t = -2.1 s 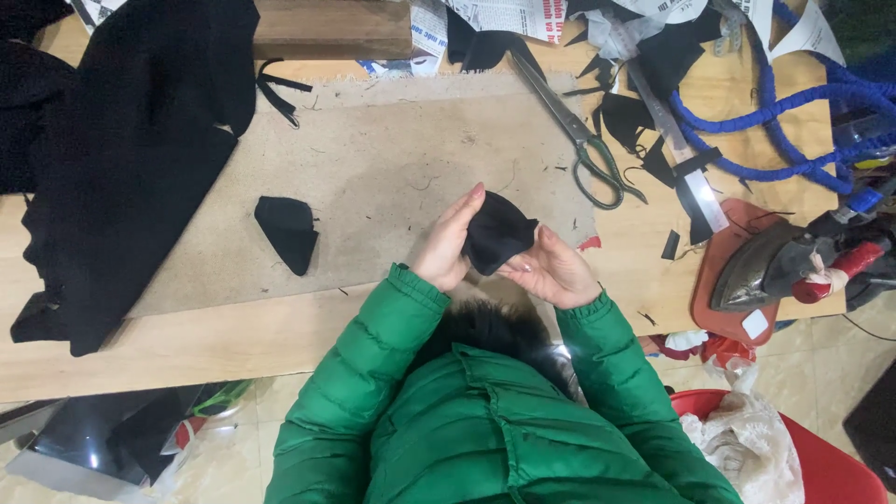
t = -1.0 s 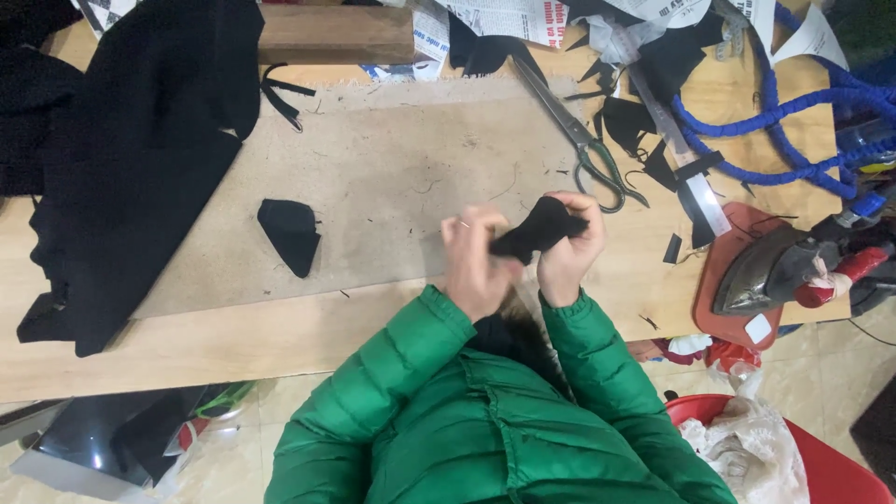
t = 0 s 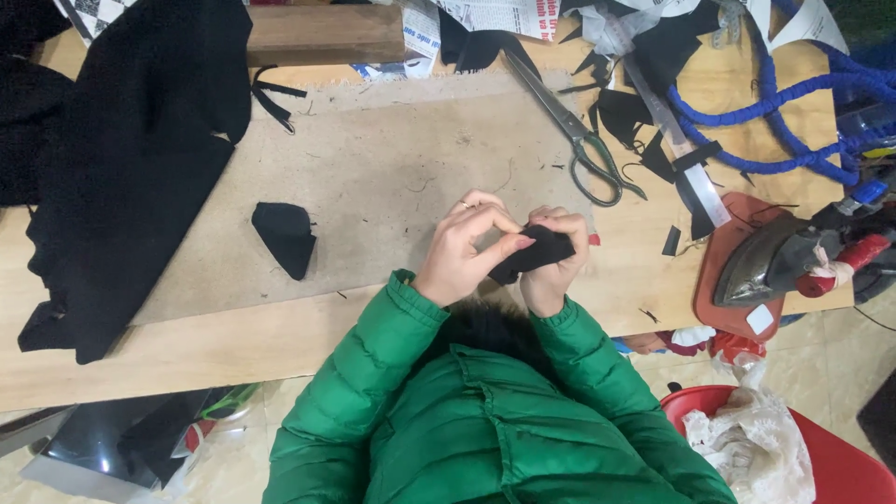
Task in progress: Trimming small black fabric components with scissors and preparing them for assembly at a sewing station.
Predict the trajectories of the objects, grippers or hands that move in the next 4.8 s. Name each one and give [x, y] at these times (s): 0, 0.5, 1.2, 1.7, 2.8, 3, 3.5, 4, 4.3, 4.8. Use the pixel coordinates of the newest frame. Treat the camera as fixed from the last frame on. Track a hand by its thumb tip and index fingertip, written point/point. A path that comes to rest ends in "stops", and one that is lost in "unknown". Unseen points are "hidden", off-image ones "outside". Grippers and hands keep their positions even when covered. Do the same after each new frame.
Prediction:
small black fabric flap: [533, 251] [499, 218] [512, 236] [523, 220] [501, 228] [503, 237] [507, 242] [505, 254] [511, 257] [507, 233]
left hand: [528, 238]/[517, 234] [496, 215]/[490, 208] [514, 228]/[506, 222] [490, 230]/[483, 216] [500, 231]/[500, 217] [496, 226]/[496, 212] [496, 228]/[490, 233] [502, 239]/[499, 235] [509, 237]/[501, 239] [487, 234]/[482, 233]
right hand: [540, 230]/[537, 228] [569, 217]/[583, 217] [526, 214]/[523, 219] [590, 206]/[570, 207] [516, 219]/[524, 213] [522, 222]/[526, 221] [529, 221]/[530, 227] [511, 233]/[520, 233] [524, 224]/[518, 237] [532, 221]/[533, 222]

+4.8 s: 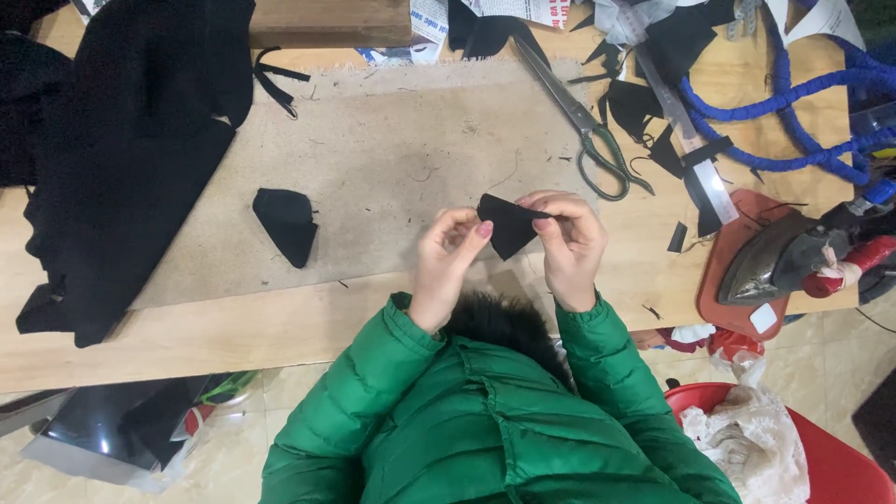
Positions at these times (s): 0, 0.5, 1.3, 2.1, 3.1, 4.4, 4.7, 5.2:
small black fabric flap: [510, 224] [507, 236] [503, 239] [496, 199] [488, 204] [465, 206] [504, 214] [435, 219]
white square tailor's chalk: [763, 318] [763, 318] [763, 318] [763, 318] [763, 318] [761, 318] [763, 324] [582, 239]
left hand: [490, 224]/[484, 223] [498, 217]/[505, 224] [497, 217]/[468, 221] [468, 193]/[459, 188] [500, 221]/[508, 213] [508, 206]/[517, 187] [530, 188]/[527, 180] [429, 229]/[433, 219]
right hand: [536, 212]/[537, 213] [527, 220]/[536, 220] [515, 206]/[513, 204] [520, 194]/[531, 181] [526, 230]/[536, 210] [731, 313]/[763, 311] [743, 315]/[772, 325] [586, 229]/[602, 211]

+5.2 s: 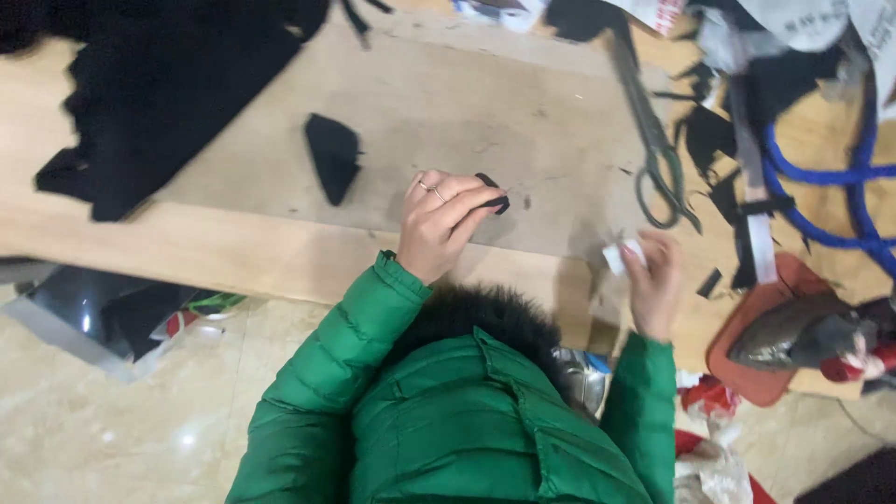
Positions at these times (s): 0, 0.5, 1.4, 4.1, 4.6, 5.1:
small black fabric flap: [487, 195] [396, 203] [409, 180] hidden hidden hidden
white square tailor's chalk: [622, 256] [511, 195] hidden hidden hidden hidden
left hand: [492, 202]/[500, 193] [364, 213]/[362, 208] [275, 373]/[285, 372] unknown
right hand: [627, 248]/[648, 235] [421, 194]/[422, 166] [407, 109]/[404, 86] outside outside outside

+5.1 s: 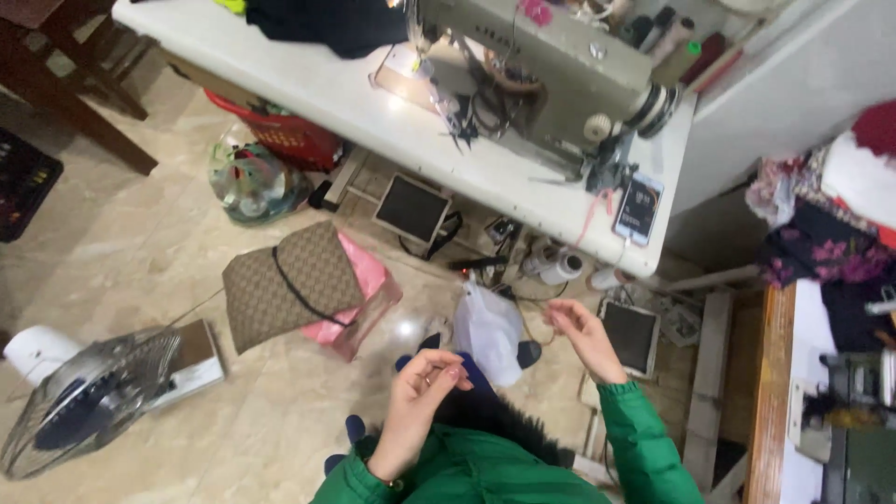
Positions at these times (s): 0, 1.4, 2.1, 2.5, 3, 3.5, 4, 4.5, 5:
hand sewing needle with thread: hidden outside [537, 29] [550, 14] [549, 7] outside outside [525, 99] [515, 78]
left hand: [454, 366]/[462, 361] [426, 111]/[435, 114] [526, 16]/[527, 1] outside outside outside outside [523, 97]/[524, 94] [511, 60]/[514, 63]
right hand: [556, 312]/[547, 304] [533, 9]/[540, 22] [562, 15]/[555, 24] [561, 14]/[555, 24] [556, 24]/[553, 31] [573, 72]/[571, 69] [578, 77]/[578, 79] [522, 88]/[521, 92] [519, 80]/[512, 89]

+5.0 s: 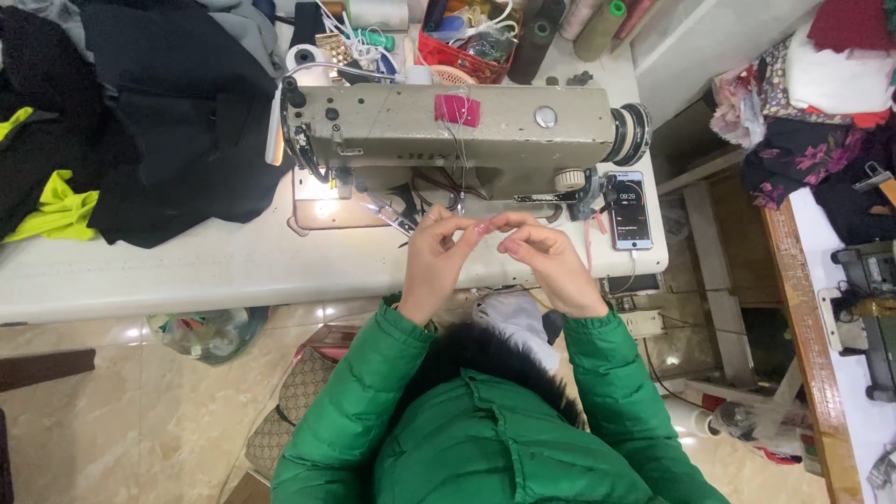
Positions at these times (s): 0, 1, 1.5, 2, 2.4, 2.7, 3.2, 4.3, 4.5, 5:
hand sewing needle with thread: [490, 228] [545, 262] [690, 394] outside outside outside outside outside outside outside
left hand: [484, 226]/[486, 224] [545, 262]/[547, 263] [701, 394]/[700, 394] outside outside outside outside outside outside outside
right hand: [503, 244]/[497, 251] [540, 271]/[540, 250] [684, 400]/[685, 392] outside outside outside outside outside outside outside

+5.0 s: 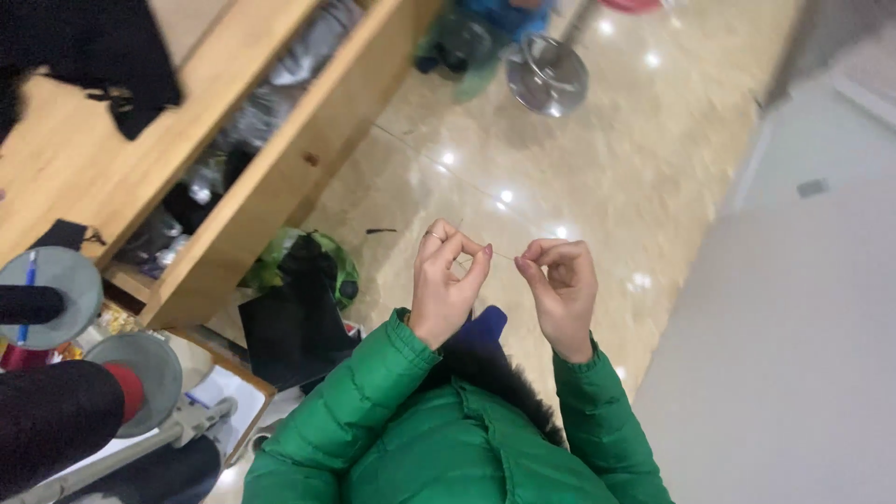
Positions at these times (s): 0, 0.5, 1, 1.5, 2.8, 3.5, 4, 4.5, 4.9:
hand sewing needle with thread: [494, 252] [424, 3] outside outside outside outside outside outside outside
left hand: [485, 246]/[479, 261] outside/[404, 10] outside outside outside outside outside outside outside
right hand: [518, 257]/[541, 261] outside outside outside outside outside outside outside outside

